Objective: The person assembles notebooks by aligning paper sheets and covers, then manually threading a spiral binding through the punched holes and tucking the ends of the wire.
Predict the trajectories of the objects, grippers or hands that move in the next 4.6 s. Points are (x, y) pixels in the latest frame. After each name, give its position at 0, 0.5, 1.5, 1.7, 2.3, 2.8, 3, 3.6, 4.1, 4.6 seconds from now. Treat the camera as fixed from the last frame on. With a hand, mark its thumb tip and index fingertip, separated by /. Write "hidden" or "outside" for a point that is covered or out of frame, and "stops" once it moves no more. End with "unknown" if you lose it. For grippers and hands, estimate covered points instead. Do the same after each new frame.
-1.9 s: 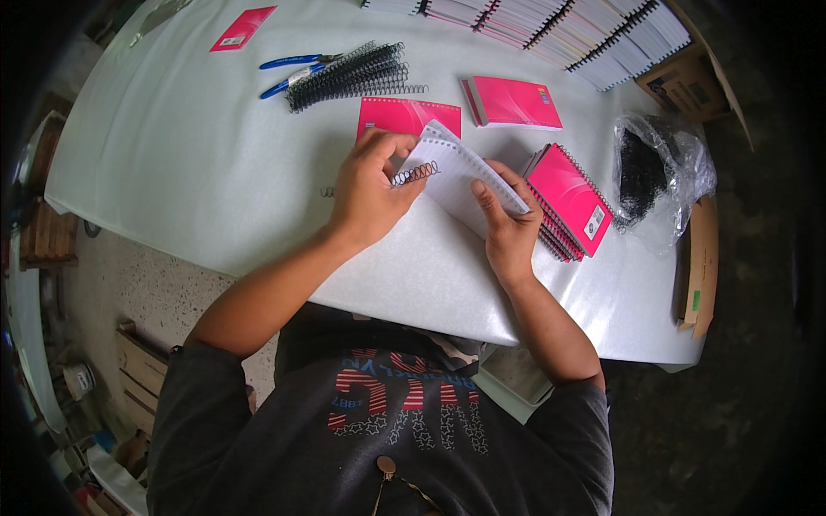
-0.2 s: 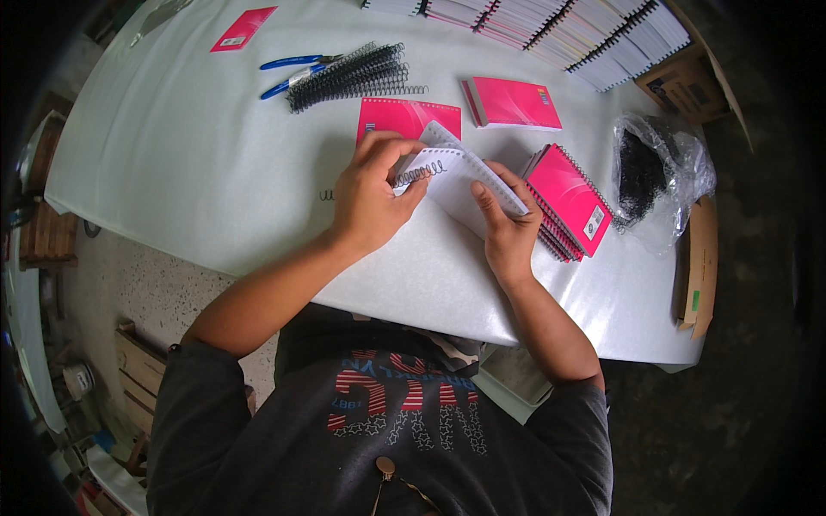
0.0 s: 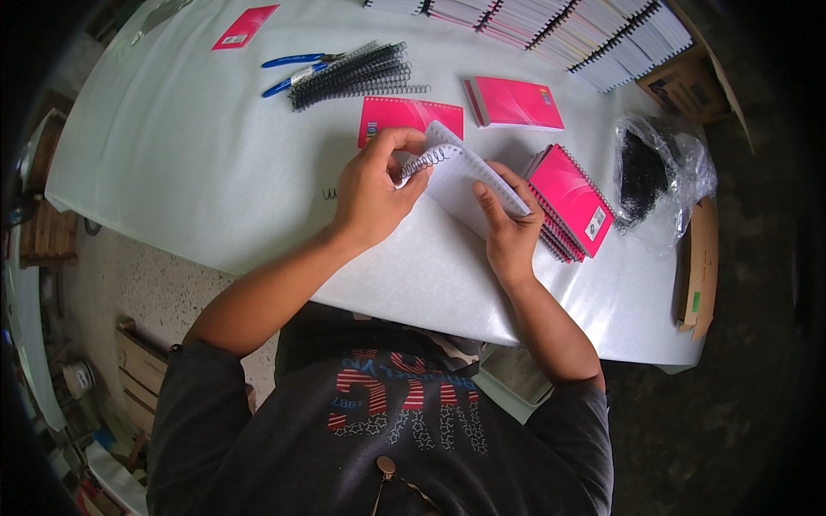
notebook block of punched lined pages: (471, 181) (471, 179) (471, 180) (472, 180) (458, 177) (509, 158) (521, 150) (528, 151) (507, 152) (480, 186)
single white lined sheet: hidden hidden (421, 166) (418, 174) (325, 143) (428, 231) (457, 252) stops
pink punched front cover: (410, 117) (410, 117) (410, 117) (410, 117) (410, 117) (410, 117) (410, 117) (420, 125) (407, 124) (466, 181)
black spiral coil: (400, 172) (397, 178) (394, 176) (395, 176) (251, 122) (368, 174) (350, 141) (382, 125) (399, 89) (399, 205)
left hand: (428, 170)/(421, 137) (423, 175)/(416, 134) (420, 176)/(412, 146) (421, 173)/(412, 144) (274, 123)/(271, 126) (382, 183)/(373, 180) (366, 152)/(364, 133) (390, 146)/(398, 114) (391, 142)/(396, 111) (406, 182)/(461, 178)
right hand: (478, 186)/(484, 168) (478, 186)/(484, 168) (476, 187)/(483, 168) (476, 186)/(482, 168) (479, 181)/(481, 162) (532, 186)/(543, 164) (546, 179)/(559, 156) (550, 171)/(559, 149) (544, 168)/(543, 143) (542, 171)/(495, 151)

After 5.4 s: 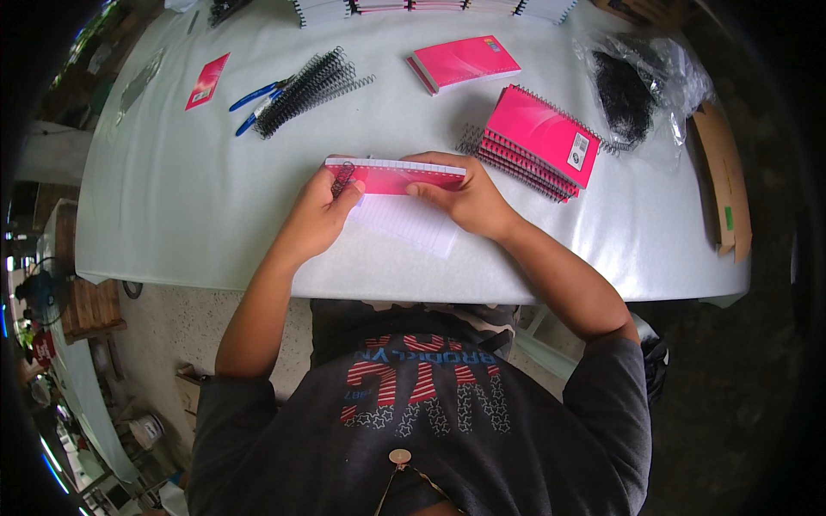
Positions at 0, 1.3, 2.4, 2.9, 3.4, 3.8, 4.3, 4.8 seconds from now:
notebook block of punched lined pages: (395, 169) (406, 169) (404, 180) (422, 197) (412, 207) (417, 167) (446, 179) (437, 173)
pink punched front cover: (392, 182) (399, 179) (391, 186) (395, 188) (391, 170) (388, 155) (433, 195) (424, 194)
black spiral coil: (342, 179) (323, 153) (336, 161) (331, 139) (313, 165) (397, 146) (411, 157) (425, 156)
left hand: (361, 181)/(360, 173) (328, 146)/(326, 155) (336, 188)/(350, 131) (410, 254)/(372, 166) (437, 260)/(389, 157) (451, 280)/(446, 193) (447, 180)/(466, 161) (461, 169)/(463, 151)
right hand: (408, 192)/(398, 168) (427, 182)/(405, 161) (433, 198)/(400, 166) (438, 209)/(411, 174) (432, 221)/(407, 175) (436, 207)/(423, 151) (428, 182)/(427, 168) (424, 177)/(424, 171)

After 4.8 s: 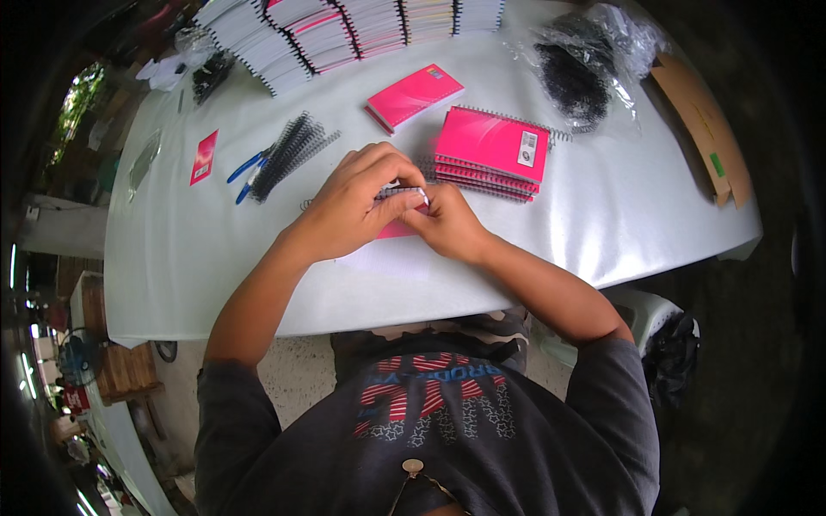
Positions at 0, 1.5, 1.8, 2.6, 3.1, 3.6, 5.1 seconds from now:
notebook block of punched lined pages: (398, 206) (492, 136) stops
single white lined sheet: (387, 257) (387, 257) (462, 319) (594, 79) (585, 66) (584, 74) (584, 74)
black spiral coil: (379, 195) (480, 160) (480, 160) (480, 160) (480, 160) (480, 160) hidden
pink-covered notebook: (414, 95) (414, 95) (414, 95) (414, 95) (411, 91) (390, 76) (371, 211)
left hand: (412, 198)/(412, 182) (368, 184)/(367, 150) (435, 327)/(455, 279) (511, 253)/(535, 230) (419, 121)/(416, 100) (379, 96)/(377, 92) (286, 149)/(278, 152)
right hand: (391, 212)/(393, 207) (513, 229)/(520, 210) (467, 316)/(453, 326) (584, 71)/(594, 95) (575, 81)/(618, 59) (500, 141)/(502, 93) (386, 218)/(368, 200)

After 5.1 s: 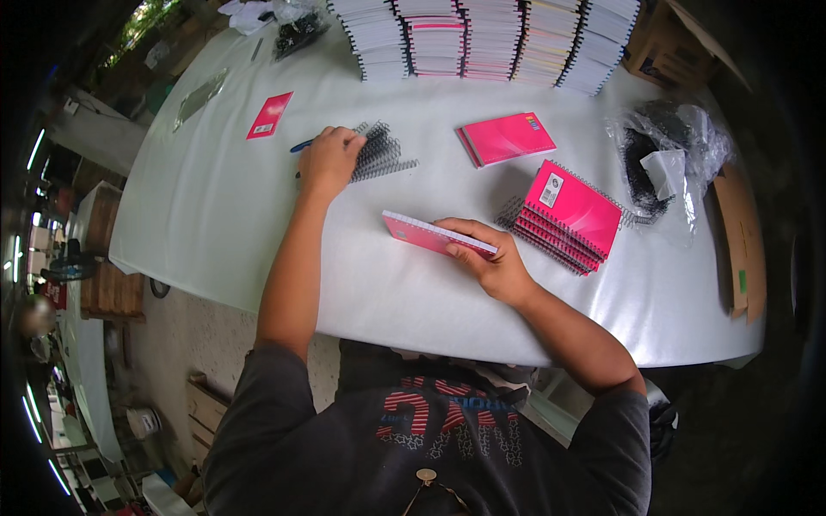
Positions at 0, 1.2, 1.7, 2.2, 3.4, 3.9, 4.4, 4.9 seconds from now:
black spiral coil: (351, 144) (354, 200) (355, 211) (327, 242) (346, 206) (360, 220) (350, 224) (331, 220)
left hand: (360, 141)/(350, 140) (359, 190)/(366, 210) (362, 203)/(359, 226) (346, 202)/(357, 215) (369, 206)/(368, 203) (376, 232)/(378, 213) (367, 226)/(373, 218) (370, 238)/(370, 218)
right hand: (451, 249)/(439, 225) (456, 233)/(449, 212) (454, 238)/(444, 218) (453, 240)/(442, 216) (450, 246)/(438, 222) (447, 252)/(432, 230) (439, 257)/(424, 233) (442, 262)/(426, 238)

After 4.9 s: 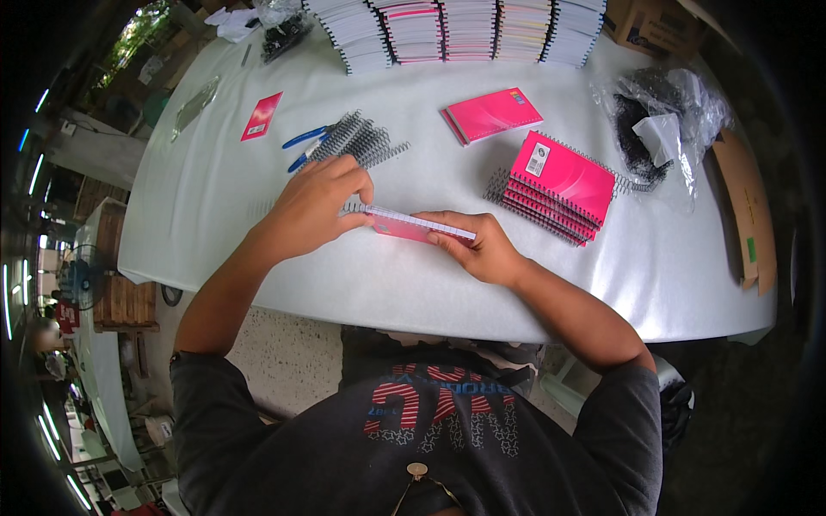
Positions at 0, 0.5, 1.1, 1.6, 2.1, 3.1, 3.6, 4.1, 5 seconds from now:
pink-covered notebook: (417, 226) (420, 225) (432, 226) (435, 233) (422, 226) (426, 226) (438, 227) (420, 255) (432, 228)
black spiral coil: (323, 206) (347, 199) (328, 176) (356, 188) (345, 203) (366, 199) (368, 185) (383, 238) (400, 202)
left hand: (362, 221)/(361, 201) (363, 214)/(364, 204) (419, 273)/(392, 191) (438, 258)/(387, 171) (381, 221)/(381, 201) (398, 222)/(390, 163) (428, 232)/(340, 153) (419, 199)/(396, 136) (430, 182)/(407, 187)
right hand: (436, 240)/(419, 217) (436, 239)/(416, 212) (446, 239)/(428, 205) (450, 243)/(426, 212) (434, 229)/(419, 209) (436, 235)/(422, 212) (439, 240)/(426, 208) (434, 261)/(422, 243) (438, 233)/(431, 211)

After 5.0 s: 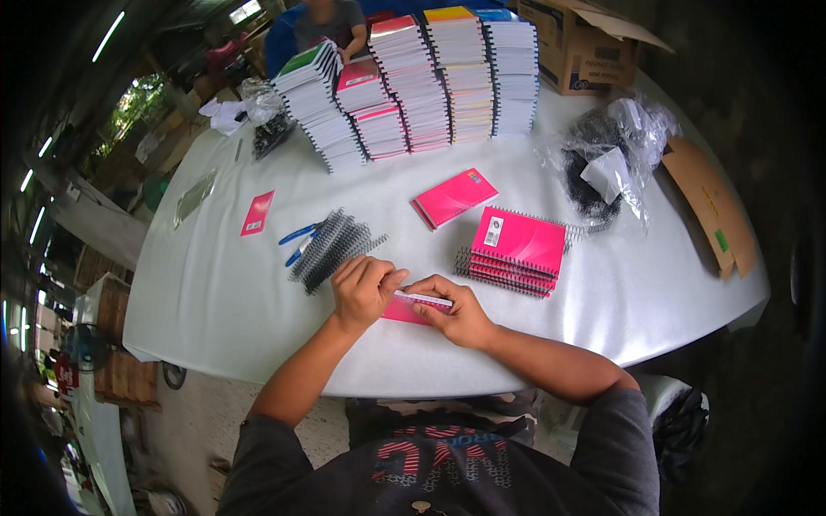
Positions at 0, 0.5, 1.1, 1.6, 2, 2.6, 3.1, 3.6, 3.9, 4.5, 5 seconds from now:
pink-covered notebook: (413, 306) (411, 304) (420, 309) (416, 294) (421, 287) (458, 343) (452, 323) (443, 318) (443, 324) (450, 341) (449, 322)
black spiral coil: (382, 286) (374, 283) (391, 284) (376, 262) (426, 221) (482, 318) (481, 300) (467, 303) (463, 312) (461, 324) (455, 300)
left hand: (405, 267)/(387, 273) (379, 250)/(364, 237) (425, 317)/(363, 233) (434, 351)/(388, 274) (450, 369)/(413, 278) (454, 315)/(461, 297) (444, 310)/(444, 294) (436, 300)/(435, 292) (442, 313)/(439, 303) (446, 326)/(445, 312) (437, 307)/(438, 297)
right hand: (419, 309)/(410, 291) (416, 311)/(403, 290) (422, 315)/(405, 287) (420, 310)/(406, 278) (421, 366)/(435, 268) (474, 318)/(474, 311) (466, 307)/(466, 292) (456, 317)/(460, 299) (449, 330)/(452, 309) (437, 348)/(447, 321) (453, 305)/(461, 295)

